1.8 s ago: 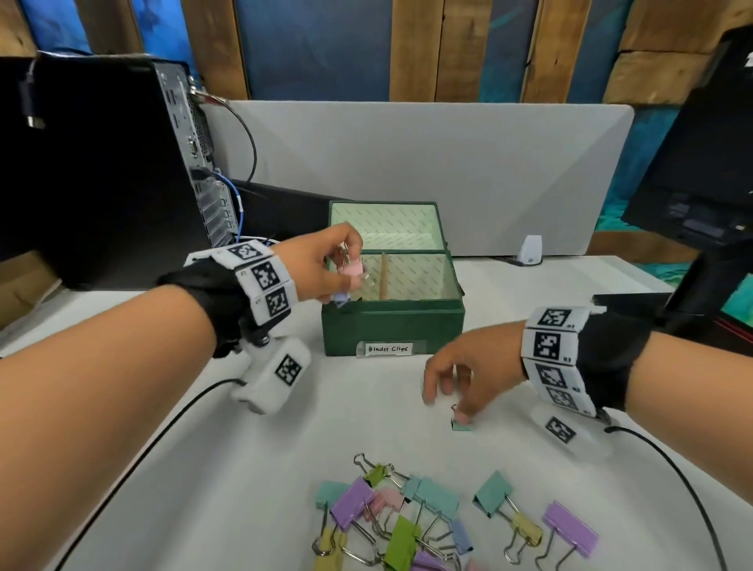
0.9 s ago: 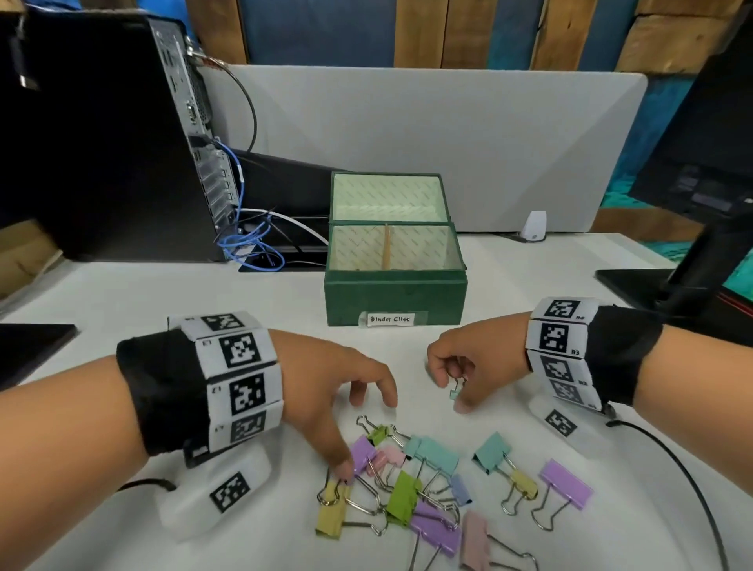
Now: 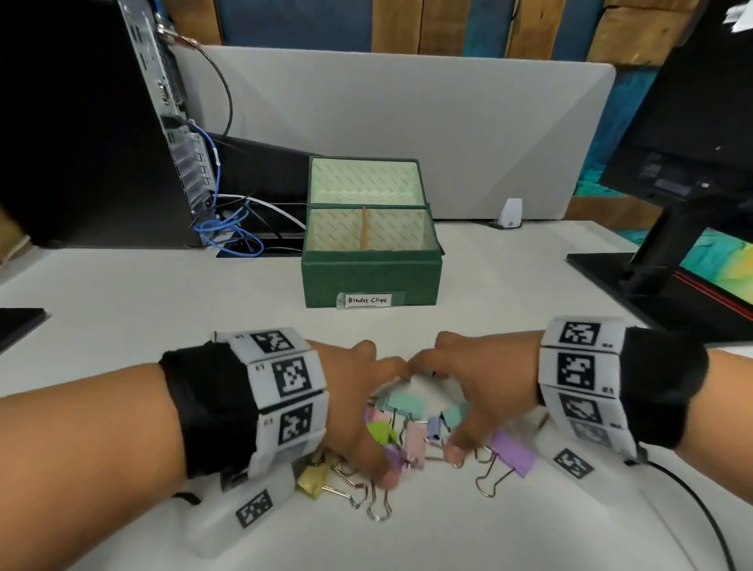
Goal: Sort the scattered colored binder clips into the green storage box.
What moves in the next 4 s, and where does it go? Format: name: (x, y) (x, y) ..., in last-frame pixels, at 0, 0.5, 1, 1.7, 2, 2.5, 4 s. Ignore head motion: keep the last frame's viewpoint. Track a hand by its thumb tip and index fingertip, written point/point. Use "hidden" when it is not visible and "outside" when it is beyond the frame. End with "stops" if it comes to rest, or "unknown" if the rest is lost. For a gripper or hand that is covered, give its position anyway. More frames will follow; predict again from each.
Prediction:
dusty pink binder clip: (415, 444) (410, 391) stops
medium purple binder clip: (342, 377) (348, 354) (296, 404) stops
medium purple binder clip: (393, 457) (367, 378) stops
lime green binder clip: (379, 432) (385, 351) (377, 352) stops
teal binder clip: (405, 404) (408, 341) (402, 340) stops
teal binder clip: (454, 416) (448, 360) (444, 341) stops
small yellow binder clip: (475, 415) (456, 375) (457, 377) (457, 379) (457, 379) (435, 362) hidden
small blue binder clip: (433, 429) (426, 373) (422, 371) (422, 371) (422, 371) (416, 368) hidden
small green binder clip: (346, 363) (342, 339) hidden hidden hidden hidden (322, 357)
small pink binder clip: (375, 414) (364, 350) (358, 337) stops
left hand: (401, 485)/(416, 375) (374, 380)/(385, 331) (342, 328)/(391, 331) (349, 348)/(387, 340) (356, 346)/(383, 342) (357, 346)/(374, 338) (391, 213)/(389, 201)
right hand: (443, 461)/(400, 374) (446, 387)/(418, 333) (429, 340)/(406, 329) (444, 382)/(408, 345) (446, 396)/(418, 372) (429, 380)/(391, 368) (418, 261)/(408, 252)

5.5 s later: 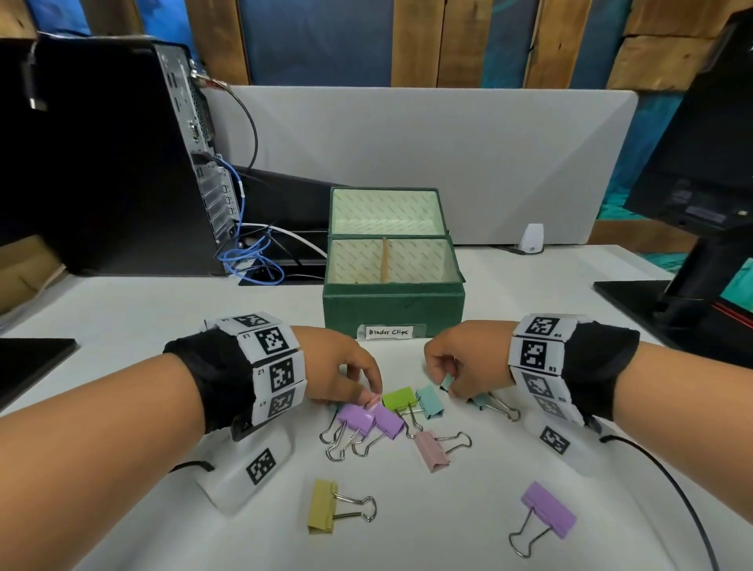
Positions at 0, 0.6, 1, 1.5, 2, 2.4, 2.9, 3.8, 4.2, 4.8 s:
medium purple binder clip: (387, 420) (387, 420) (387, 420) (387, 420) (387, 420) (387, 420) (379, 424) (340, 243) hidden hidden
lime green binder clip: (399, 399) (399, 399) (399, 399) (399, 399) (430, 389) (428, 387) (433, 376) (408, 233) (367, 250) hidden
teal binder clip: (429, 401) (429, 401) (429, 401) (429, 401) (461, 385) (454, 386) (457, 375) hidden hidden hidden
small teal binder clip: (447, 381) (431, 294) hidden hidden hidden hidden hidden hidden hidden hidden
small green binder clip: hidden (350, 389) (350, 382) (367, 318) hidden hidden hidden hidden hidden hidden
small pink binder clip: (372, 400) (360, 403) (350, 392) (376, 326) hidden hidden hidden hidden hidden hidden
left hand: (382, 403)/(386, 392) (363, 415)/(384, 395) (345, 402)/(367, 394) (366, 341)/(383, 334) (428, 256)/(434, 236) (395, 344)/(403, 331) (382, 438)/(397, 416) (343, 254)/(344, 238) (333, 283)/(343, 271) (328, 463)/(353, 411)
right hand: (446, 389)/(434, 381) (429, 300)/(415, 299) (414, 300)/(400, 283) (443, 427)/(390, 393) (437, 419)/(402, 391) (433, 413)/(402, 389) (438, 397)/(406, 382) (383, 251)/(391, 249) (347, 240)/(360, 237) (397, 326)/(393, 321)

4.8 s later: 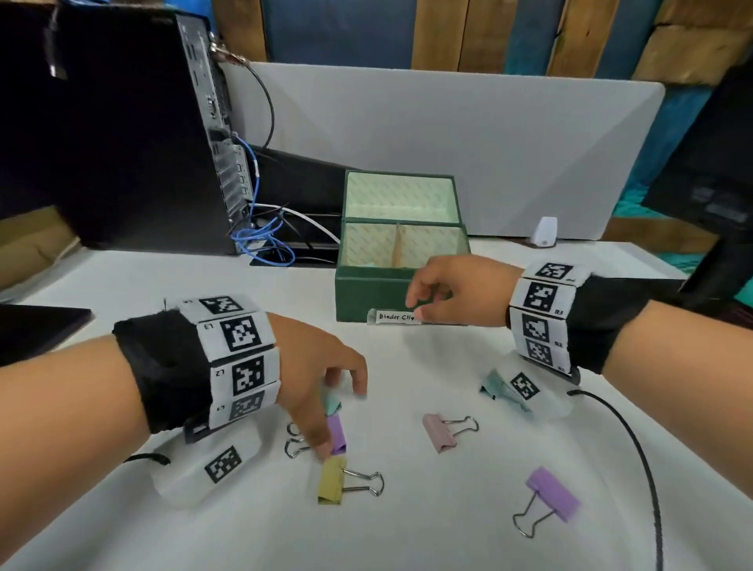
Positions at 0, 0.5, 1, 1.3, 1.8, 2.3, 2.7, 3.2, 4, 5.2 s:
large purple binder clip: (552, 494) (552, 494) (552, 494) (552, 494) (552, 494) (552, 494) (552, 494) (552, 494) (552, 494) (521, 442)
large yellow binder clip: (333, 480) (333, 480) (333, 480) (333, 480) (333, 480) (333, 480) (333, 480) (360, 418) (355, 374) (371, 261)
dusty pink binder clip: (439, 432) (439, 432) (439, 432) (439, 432) (439, 432) (439, 432) (438, 433) (439, 395) (383, 222) hidden
medium purple binder clip: (337, 433) (337, 433) (337, 433) (337, 433) (337, 433) (337, 433) (337, 433) (357, 387) (354, 357) hidden
teal binder clip: (493, 384) (491, 380) (498, 386) (496, 376) (373, 234) hidden hidden hidden hidden hidden
teal binder clip: (332, 403) (342, 357) (352, 358) (354, 352) (351, 345) (367, 219) hidden hidden hidden hidden
left hand: (337, 439)/(362, 391) (348, 382)/(368, 363) (360, 348)/(366, 346) (360, 370)/(362, 353) (350, 360)/(359, 347) (372, 233)/(381, 220) (389, 266)/(391, 237) (368, 443)/(388, 386) (360, 391)/(372, 370) (366, 270)/(363, 257)
right hand: (410, 310)/(405, 306) (480, 404)/(449, 367) (461, 385)/(452, 357) (470, 380)/(451, 356) (375, 238)/(366, 208) (434, 355)/(417, 341) (444, 442)/(402, 408) (431, 421)/(416, 395) (379, 234)/(373, 212) (520, 472)/(507, 438)

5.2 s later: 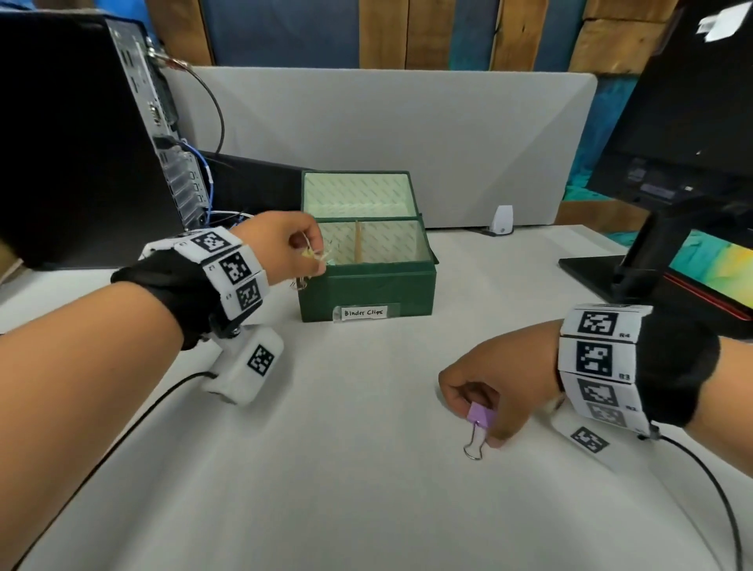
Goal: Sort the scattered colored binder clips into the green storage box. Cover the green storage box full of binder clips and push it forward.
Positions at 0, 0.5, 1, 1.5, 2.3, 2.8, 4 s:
green storage box: (366, 265) (366, 265) (363, 270) (358, 289) (371, 309) (373, 301) (365, 256)
large purple binder clip: (480, 418) (459, 364) (394, 209) (303, 279) (303, 279) (303, 279) hidden
large yellow binder clip: (313, 255) (331, 253) (326, 266) (320, 284) (320, 284) (320, 284) hidden
left hand: (325, 268)/(321, 255) (334, 242)/(329, 220) (314, 263)/(314, 233) (302, 284)/(296, 236) (308, 305)/(301, 251) (238, 193)/(293, 238) (304, 222)/(306, 205)
right hand: (483, 447)/(469, 416) (456, 384)/(452, 362) (380, 219)/(381, 197) (342, 220)/(364, 208) (408, 150)/(424, 173) (421, 254)/(420, 192) (398, 267)/(395, 214)

